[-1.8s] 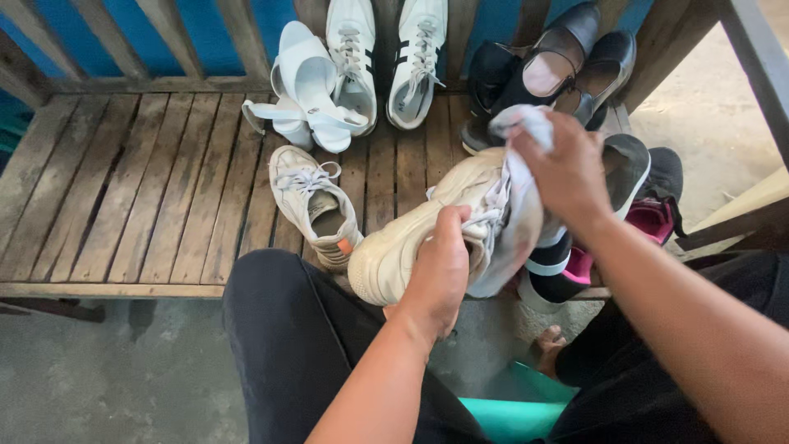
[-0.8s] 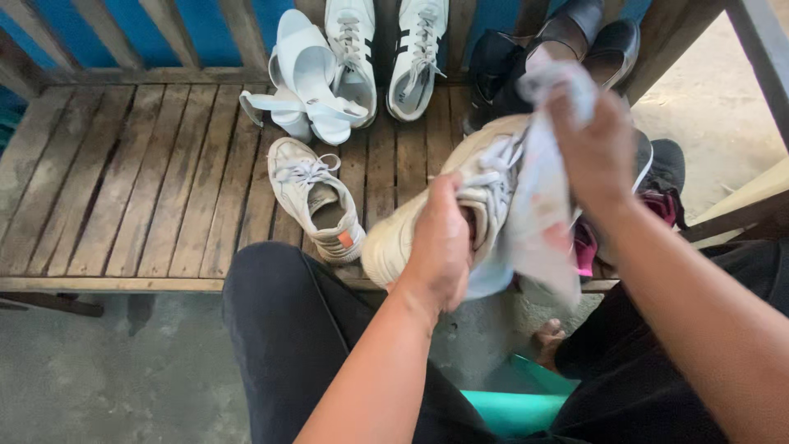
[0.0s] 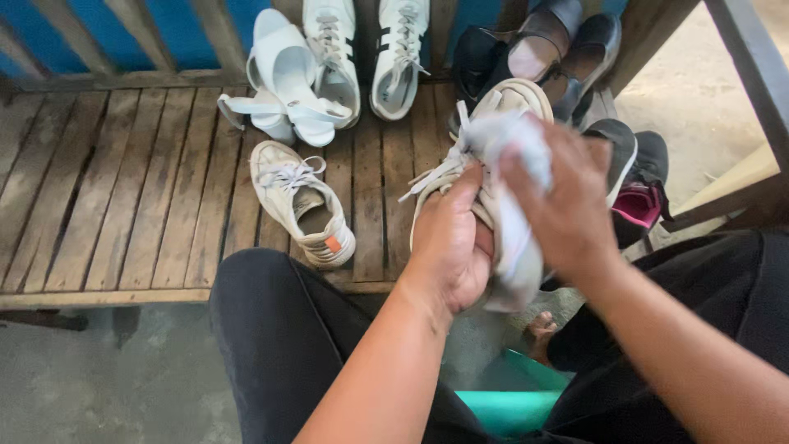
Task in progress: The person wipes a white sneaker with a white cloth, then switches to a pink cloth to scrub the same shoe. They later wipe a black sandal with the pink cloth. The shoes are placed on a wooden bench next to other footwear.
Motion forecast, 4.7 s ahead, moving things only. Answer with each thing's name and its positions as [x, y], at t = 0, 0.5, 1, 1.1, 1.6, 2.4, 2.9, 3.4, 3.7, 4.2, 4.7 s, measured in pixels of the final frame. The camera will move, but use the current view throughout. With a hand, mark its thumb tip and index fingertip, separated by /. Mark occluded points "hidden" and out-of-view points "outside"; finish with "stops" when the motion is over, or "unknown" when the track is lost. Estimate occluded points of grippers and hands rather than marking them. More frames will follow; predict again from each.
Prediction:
off-white sneaker with orange heel tab: [483, 185] [458, 179] [426, 165] [425, 165] [450, 206] [421, 252] [417, 255] [423, 248] [437, 246] [441, 240] [437, 224]
white patterned cloth: [512, 197] [480, 233] [451, 286] [473, 267] [492, 212] [466, 325] [472, 303] [477, 306] [448, 326] [453, 315] [458, 303]
left hand: [471, 159]/[502, 153] [438, 175]/[473, 165] [395, 152]/[425, 136] [396, 148]/[429, 130] [430, 189]/[455, 175] [392, 242]/[408, 228] [434, 243]/[446, 254] [421, 252]/[431, 261] [416, 265]/[429, 267] [408, 244]/[420, 266] [405, 238]/[413, 253]
right hand: [512, 161]/[541, 123] [483, 193]/[501, 160] [459, 265]/[464, 232] [475, 252]/[478, 225] [478, 153]/[496, 132] [442, 261]/[450, 247] [446, 235]/[442, 253] [437, 231]/[449, 209] [433, 286]/[446, 258] [444, 282]/[460, 274] [437, 260]/[446, 240]

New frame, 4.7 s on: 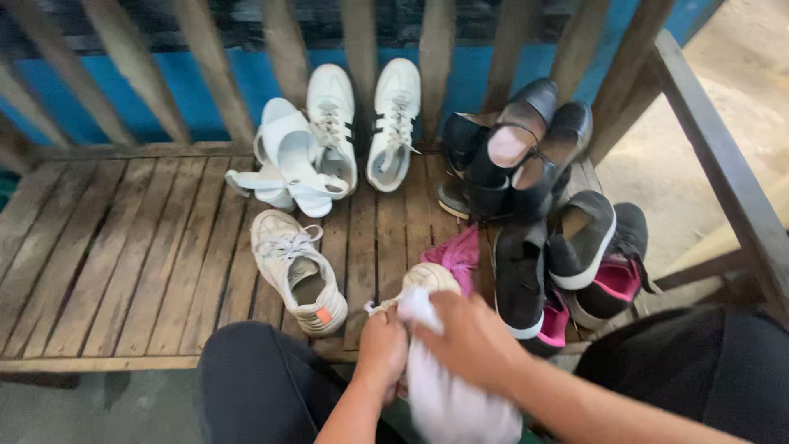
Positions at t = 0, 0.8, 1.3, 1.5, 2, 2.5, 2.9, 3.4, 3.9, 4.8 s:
off-white sneaker with orange heel tab: [425, 286] [393, 280] [386, 291] [355, 285] [363, 271] [370, 257] [384, 272] [371, 271] [366, 285] [384, 265]
white patterned cloth: [444, 376] [409, 338] [425, 303] [395, 318] [403, 331] [417, 345] [436, 338] [425, 326] [417, 327] [428, 354]
left hand: [393, 303]/[402, 316] [396, 300]/[418, 296] [393, 295]/[416, 289] [403, 263]/[428, 258] [403, 275]/[428, 271] [402, 282]/[429, 279] [398, 283]/[425, 282] [400, 277]/[427, 276] [393, 284]/[421, 281] [406, 267]/[439, 259]
right hand: [422, 332]/[431, 309] [397, 352]/[410, 301] [420, 277]/[436, 256] [390, 335]/[397, 283] [390, 305]/[408, 267] [399, 294]/[417, 263] [412, 262]/[436, 248] [405, 255]/[420, 242] [411, 239]/[416, 231] [421, 301]/[412, 251]

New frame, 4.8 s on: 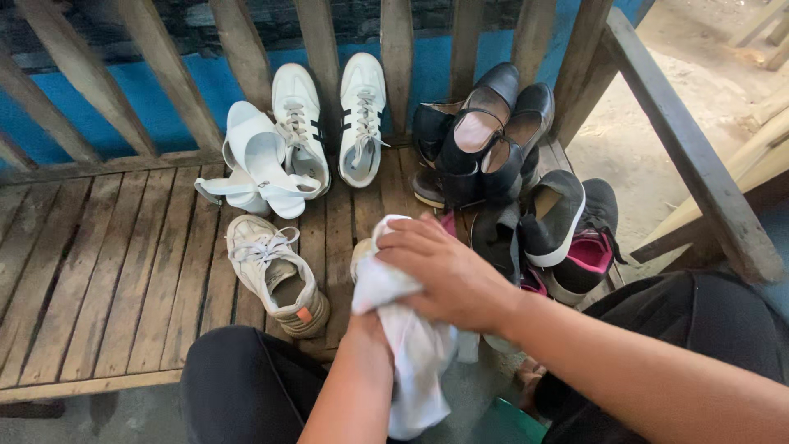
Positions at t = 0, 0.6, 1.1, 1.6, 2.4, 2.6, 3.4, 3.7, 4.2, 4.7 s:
off-white sneaker with orange heel tab: [365, 257] [364, 250] [354, 273] [346, 293] [372, 288] [376, 285] [318, 295] [313, 308] [331, 292] [264, 289]
white patterned cloth: [407, 333] [434, 250] [387, 290] [377, 322] [444, 290] [430, 268] [403, 278] [393, 288] [423, 277] [349, 247]
left hand: [386, 257]/[419, 246] [349, 263]/[393, 248] [339, 297]/[384, 271] [321, 318]/[376, 292] [310, 312]/[327, 284] [326, 307]/[344, 277] [237, 350]/[262, 308] [225, 361]/[260, 305] [367, 297]/[371, 314] [267, 280]/[304, 278]
right hand: [398, 283]/[386, 236] [489, 166]/[449, 178] [394, 267]/[391, 255] [383, 314]/[383, 299] [457, 260]/[446, 275] [418, 282]/[430, 253] [384, 215]/[373, 241] [383, 226]/[368, 237] [428, 210]/[414, 214] [318, 212]/[330, 193]

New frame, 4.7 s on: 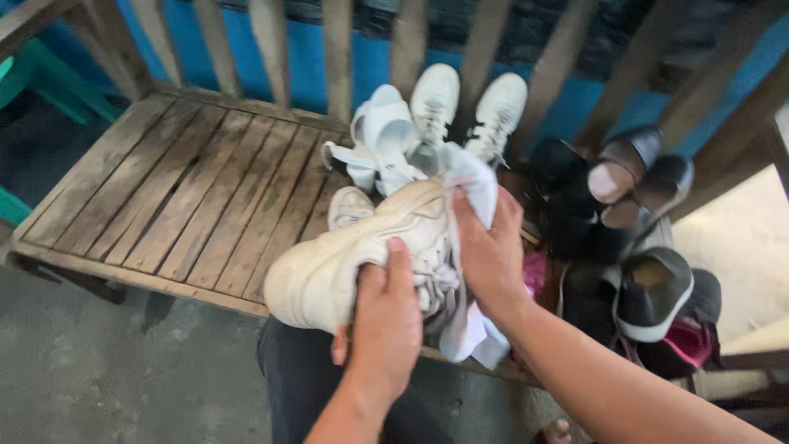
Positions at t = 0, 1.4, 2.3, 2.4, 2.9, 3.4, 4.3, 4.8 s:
off-white sneaker with orange heel tab: [370, 253] [271, 182] [285, 200] stops
white patterned cloth: [469, 241] [186, 115] [435, 274] [465, 282] [613, 231] [538, 228] [542, 257] [542, 257]
pink checked cloth: [534, 274] [534, 274] [534, 274] [534, 274] [534, 274] [529, 284] [568, 268] [612, 220]
left hand: [397, 245]/[419, 255] [264, 176]/[269, 170] [399, 175]/[416, 179] [417, 162]/[445, 165] [549, 134]/[541, 126] [495, 173]/[475, 151] [534, 229]/[529, 223] [495, 197]/[502, 198]
right hand: [455, 198]/[463, 185] [343, 155]/[351, 148] [419, 211]/[433, 167] [443, 206]/[451, 172] [578, 262]/[573, 230] [530, 323]/[535, 286] [608, 262]/[591, 235] [699, 199]/[658, 205]

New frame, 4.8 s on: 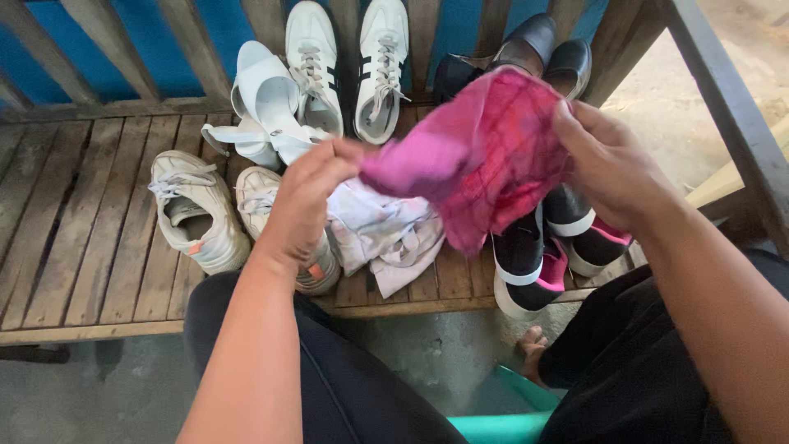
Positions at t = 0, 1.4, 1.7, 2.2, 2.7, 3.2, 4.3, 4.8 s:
pink checked cloth: [481, 154] [503, 214] [466, 223] [491, 206] [500, 189] [473, 258] [494, 235] [510, 258]
black strapped sandal: [524, 52] [524, 52] [524, 52] [524, 52] [524, 52] [524, 52] [475, 82] [388, 168]
left hand: [359, 162]/[369, 161] [409, 211]/[446, 216] [361, 224]/[382, 218] [423, 218]/[423, 215] [413, 206]/[421, 179] [509, 201]/[506, 205] [466, 101]/[459, 84] [327, 151]/[360, 150]
right hand: [554, 112]/[525, 127] [536, 136]/[485, 123] [527, 170]/[501, 146] [545, 153]/[537, 105] [573, 147]/[592, 128] [488, 182]/[451, 204] [510, 173]/[468, 189] [528, 200]/[482, 215]

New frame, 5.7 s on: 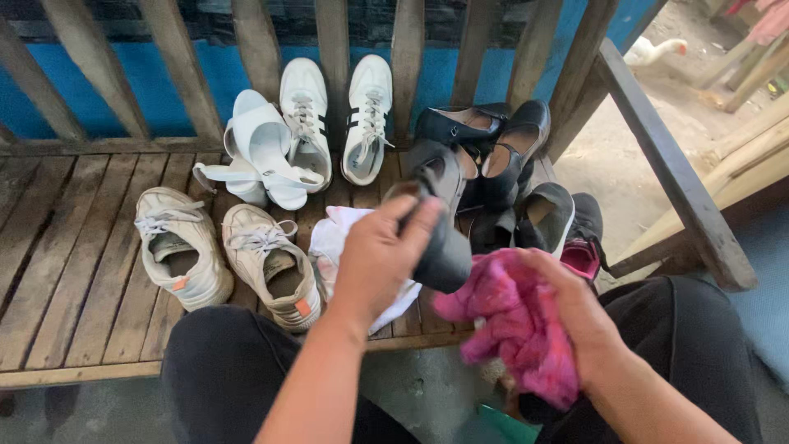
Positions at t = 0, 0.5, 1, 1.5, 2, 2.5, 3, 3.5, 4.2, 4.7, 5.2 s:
white patterned cloth: [345, 253] [345, 253] [345, 253] [367, 243] [332, 232] [326, 240] stops
pink checked cloth: [515, 321] [469, 376] [478, 353] [504, 373] [484, 366] [466, 339] [524, 323] [429, 301] [438, 297] [435, 308] [432, 307]
black strapped sandal: [434, 216] [411, 267] [427, 266] [454, 295] [435, 286] [408, 279] [405, 278] [405, 264] [397, 254] [403, 275] [400, 274]
left hand: [427, 211]/[428, 221] [420, 350]/[422, 334] [411, 282]/[389, 252] [379, 303]/[394, 282] [340, 293]/[336, 270] [395, 282]/[390, 263] [394, 264]/[389, 263] [412, 264]/[408, 253] [413, 272]/[418, 262] [421, 230]/[418, 253] [417, 234]/[422, 249]
right hand: [517, 245]/[486, 258] [429, 309]/[456, 336] [459, 294]/[469, 315] [489, 314]/[492, 332] [466, 309]/[482, 331] [440, 291]/[456, 305] [506, 275]/[494, 281] [428, 256]/[417, 255] [427, 252]/[420, 255] [413, 267]/[409, 269] [415, 269]/[410, 272]

